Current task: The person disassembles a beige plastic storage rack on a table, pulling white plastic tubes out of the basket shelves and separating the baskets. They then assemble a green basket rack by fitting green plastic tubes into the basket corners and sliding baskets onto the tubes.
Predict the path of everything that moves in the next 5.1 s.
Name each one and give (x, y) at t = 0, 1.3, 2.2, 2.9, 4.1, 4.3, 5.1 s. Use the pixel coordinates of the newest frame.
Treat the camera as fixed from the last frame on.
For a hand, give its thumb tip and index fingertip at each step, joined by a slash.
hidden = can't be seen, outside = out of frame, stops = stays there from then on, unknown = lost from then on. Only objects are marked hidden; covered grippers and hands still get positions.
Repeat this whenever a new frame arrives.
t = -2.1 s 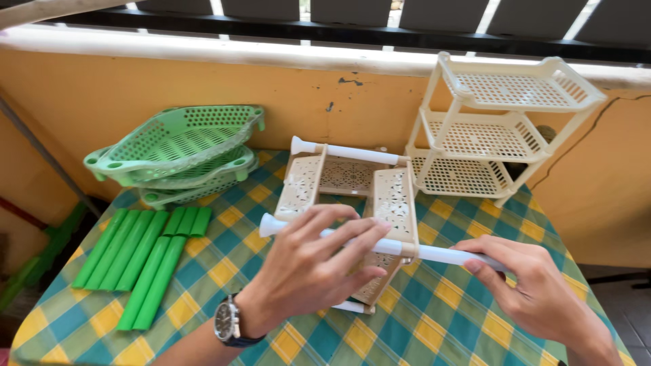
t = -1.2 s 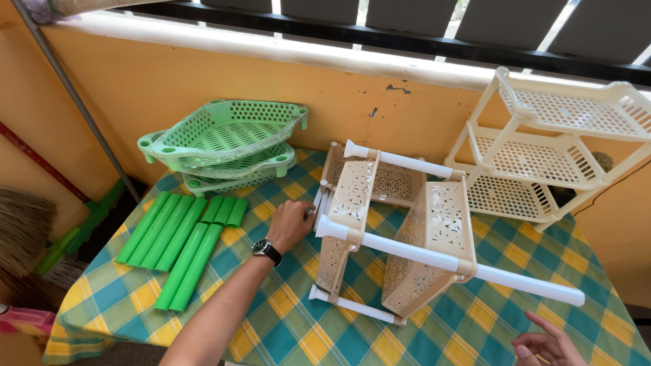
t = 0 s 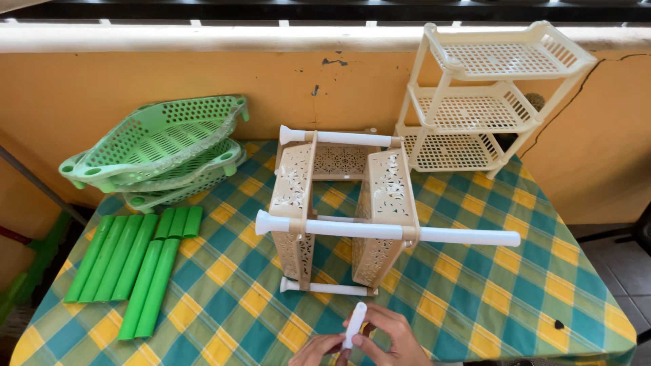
beige basket rack with white legs: (341, 211) (349, 250) (343, 243) (355, 235) (355, 230) (354, 229) (350, 234)
white plastic tube: (355, 325) (412, 277) (418, 243) (465, 313) (460, 312) (462, 311) (456, 316)
left hand: (349, 343)/(342, 333) (305, 316)/(281, 263) (308, 282)/(283, 239) (406, 326)/(410, 305) (409, 318)/(412, 305) (408, 317)/(411, 304) (404, 319)/(405, 305)
right hand: (353, 338)/(348, 324) (421, 280)/(403, 276) (427, 239)/(409, 239) (463, 324)/(462, 304) (454, 321)/(451, 305) (469, 323)/(469, 305) (460, 320)/(458, 315)

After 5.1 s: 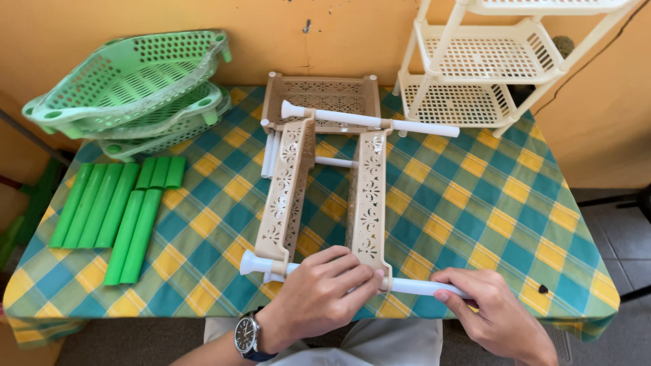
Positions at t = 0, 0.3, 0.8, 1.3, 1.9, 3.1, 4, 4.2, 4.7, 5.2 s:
beige basket rack with white legs: (325, 198) (324, 198) (322, 199) (329, 202) (319, 206) (319, 206) (318, 209) (315, 228) (325, 188) (338, 149)
white plastic tube: (431, 289) (431, 289) (431, 290) (437, 287) (446, 279) (428, 294) (434, 291) (464, 278) (475, 134) (459, 82)
white plastic tube: (267, 156) (267, 156) (267, 156) (267, 156) (264, 153) (348, 320) (511, 302) (548, 304) (548, 122) (497, 66)
left hand: (373, 291)/(376, 277) (366, 288)/(372, 272) (363, 287)/(370, 271) (302, 231)/(303, 215) (265, 166)/(265, 154) (348, 340)/(314, 336) (272, 307)/(244, 256) (263, 315)/(227, 255) (264, 240)/(237, 191) (291, 119)/(278, 99)
right hand: (436, 292)/(434, 286) (434, 291)/(436, 284) (435, 291)/(435, 286) (446, 295)/(444, 274) (479, 281)/(474, 270) (363, 345)/(362, 315) (475, 326)/(465, 305) (502, 331)/(490, 306) (522, 180)/(512, 164) (497, 104)/(485, 103)

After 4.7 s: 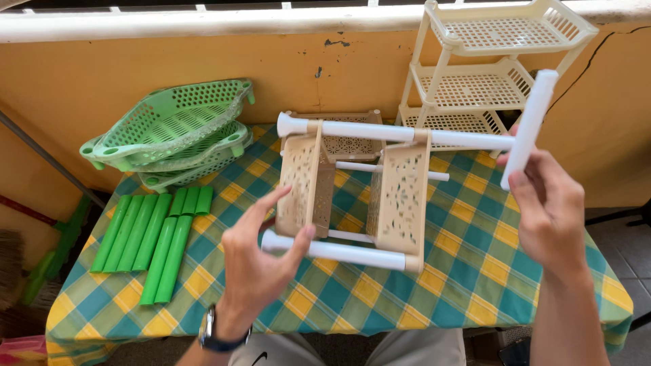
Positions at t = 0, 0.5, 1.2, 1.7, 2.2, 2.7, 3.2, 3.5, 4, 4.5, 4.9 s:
beige basket rack with white legs: (351, 193) (357, 166) (370, 157) (369, 159) (369, 158) (365, 159) (369, 159) (358, 169) stops
white plastic tube: (471, 140) (454, 104) (470, 115) stops
white plastic tube: (529, 129) (485, 91) (480, 200) (467, 196) (466, 197) (461, 198) (462, 194) (471, 196) stops
white plastic tube: (293, 178) (293, 178) (293, 178) (293, 178) (293, 178) (293, 178) (293, 178) (293, 178) (292, 181) (268, 217) (360, 281)
left hand: (310, 228)/(288, 190) (325, 136)/(312, 123) (398, 184)/(401, 160) (419, 188)/(425, 171) (424, 190)/(425, 175) (421, 189)/(423, 175) (408, 193)/(412, 164) (283, 166)/(277, 163) (298, 188)/(291, 178) (268, 235)/(260, 222) (354, 307)/(339, 300)
right hand: (512, 171)/(503, 160) (487, 119)/(477, 119) (505, 216)/(502, 195) (495, 211)/(490, 188) (493, 203)/(487, 193) (491, 197)/(481, 209) (497, 194)/(478, 199) (533, 199)/(506, 186) (495, 237)/(472, 233) (416, 272)/(407, 268) (357, 301)/(359, 290)

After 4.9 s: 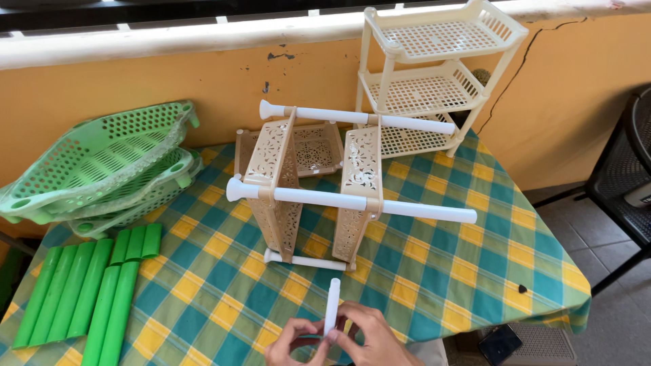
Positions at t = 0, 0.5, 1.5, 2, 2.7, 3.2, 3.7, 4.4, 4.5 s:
beige basket rack with white legs: (313, 188) (311, 188) (298, 220) (293, 280) (292, 275) (291, 276) (294, 281) stops
white plastic tube: (429, 211) (429, 211) (434, 128) (353, 184) (355, 194) stops
white plastic tube: (332, 308) (465, 283) (505, 121) (384, 166) (417, 208) (404, 227) (408, 230) (411, 237) (412, 237)
left hand: (329, 336)/(313, 331) (317, 286)/(322, 258) (269, 347)/(287, 326) (243, 317)/(272, 273) (268, 239)/(298, 207) (265, 248)/(296, 218) (259, 263)/(296, 229) (267, 264)/(299, 234) (268, 266)/(302, 234)
right hand: (328, 335)/(330, 322) (444, 294)/(443, 274) (480, 143)/(467, 135) (381, 179)/(370, 180) (428, 221)/(428, 203) (423, 238)/(417, 214) (426, 239)/(418, 213) (433, 237)/(423, 226) (433, 236)/(424, 228)

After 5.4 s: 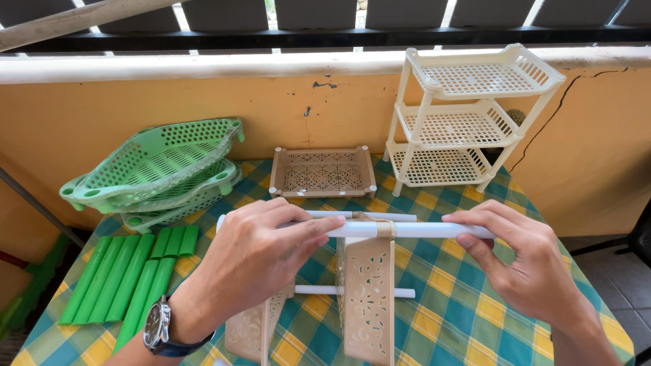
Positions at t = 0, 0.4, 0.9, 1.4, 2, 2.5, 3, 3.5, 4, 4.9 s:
beige basket rack with white legs: (320, 285) (307, 283) (292, 259) (341, 221) (345, 235) stops
white plastic tube: (405, 293) (405, 293) (391, 283) (481, 229) (441, 231) (433, 240) stops
white plastic tube: (444, 231) (261, 157) (261, 157) (261, 157) (261, 157) (261, 157) (261, 157) (261, 157) (261, 157) hidden
beige perforated basket: (321, 172) (321, 172) (321, 172) (321, 172) (321, 172) (321, 172) (313, 164) (314, 160) (293, 90) (355, 105)
left hand: (322, 240)/(338, 217) (309, 222)/(321, 205) (280, 200)/(291, 178) (244, 178)/(245, 166) (277, 215)/(271, 193) (264, 194)/(266, 184) (275, 159)/(269, 161) (274, 163)/(275, 162) (237, 117)/(237, 116) (211, 178)/(223, 169)
right hand: (455, 236)/(449, 217) (488, 245)/(482, 220) (418, 292)/(417, 276) (514, 208)/(517, 200) (459, 218)/(466, 201) (466, 236)/(472, 204) (490, 270)/(486, 252) (474, 277)/(473, 260) (498, 260)/(500, 241) (370, 185)/(357, 172)

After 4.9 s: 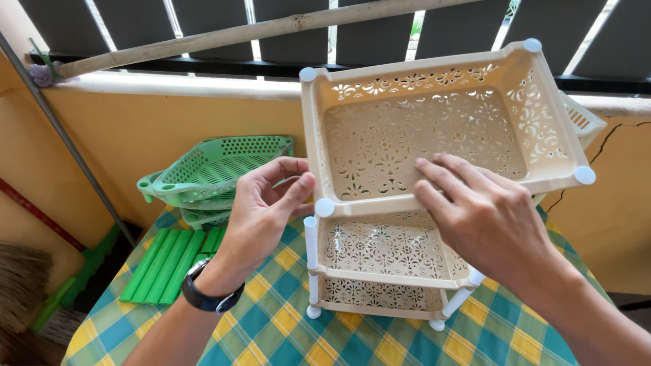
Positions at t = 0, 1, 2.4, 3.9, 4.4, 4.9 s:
beige basket rack with white legs: (387, 259) (355, 237) (307, 273) stops
white plastic tube: hidden (334, 132) (407, 198) stops
beige perforated basket: (432, 132) (577, 179) (442, 268) (460, 262) (457, 259) (459, 256)
left hand: (308, 179)/(314, 174) (321, 151)/(329, 151) (396, 197)/(392, 198) (394, 197)/(384, 199) (396, 195)/(387, 196) (395, 194)/(387, 194)
right hand: (436, 199)/(427, 186) (568, 260)/(565, 245) (421, 331)/(428, 319) (463, 201)/(454, 198) (458, 199)/(448, 196) (458, 195)/(447, 193)

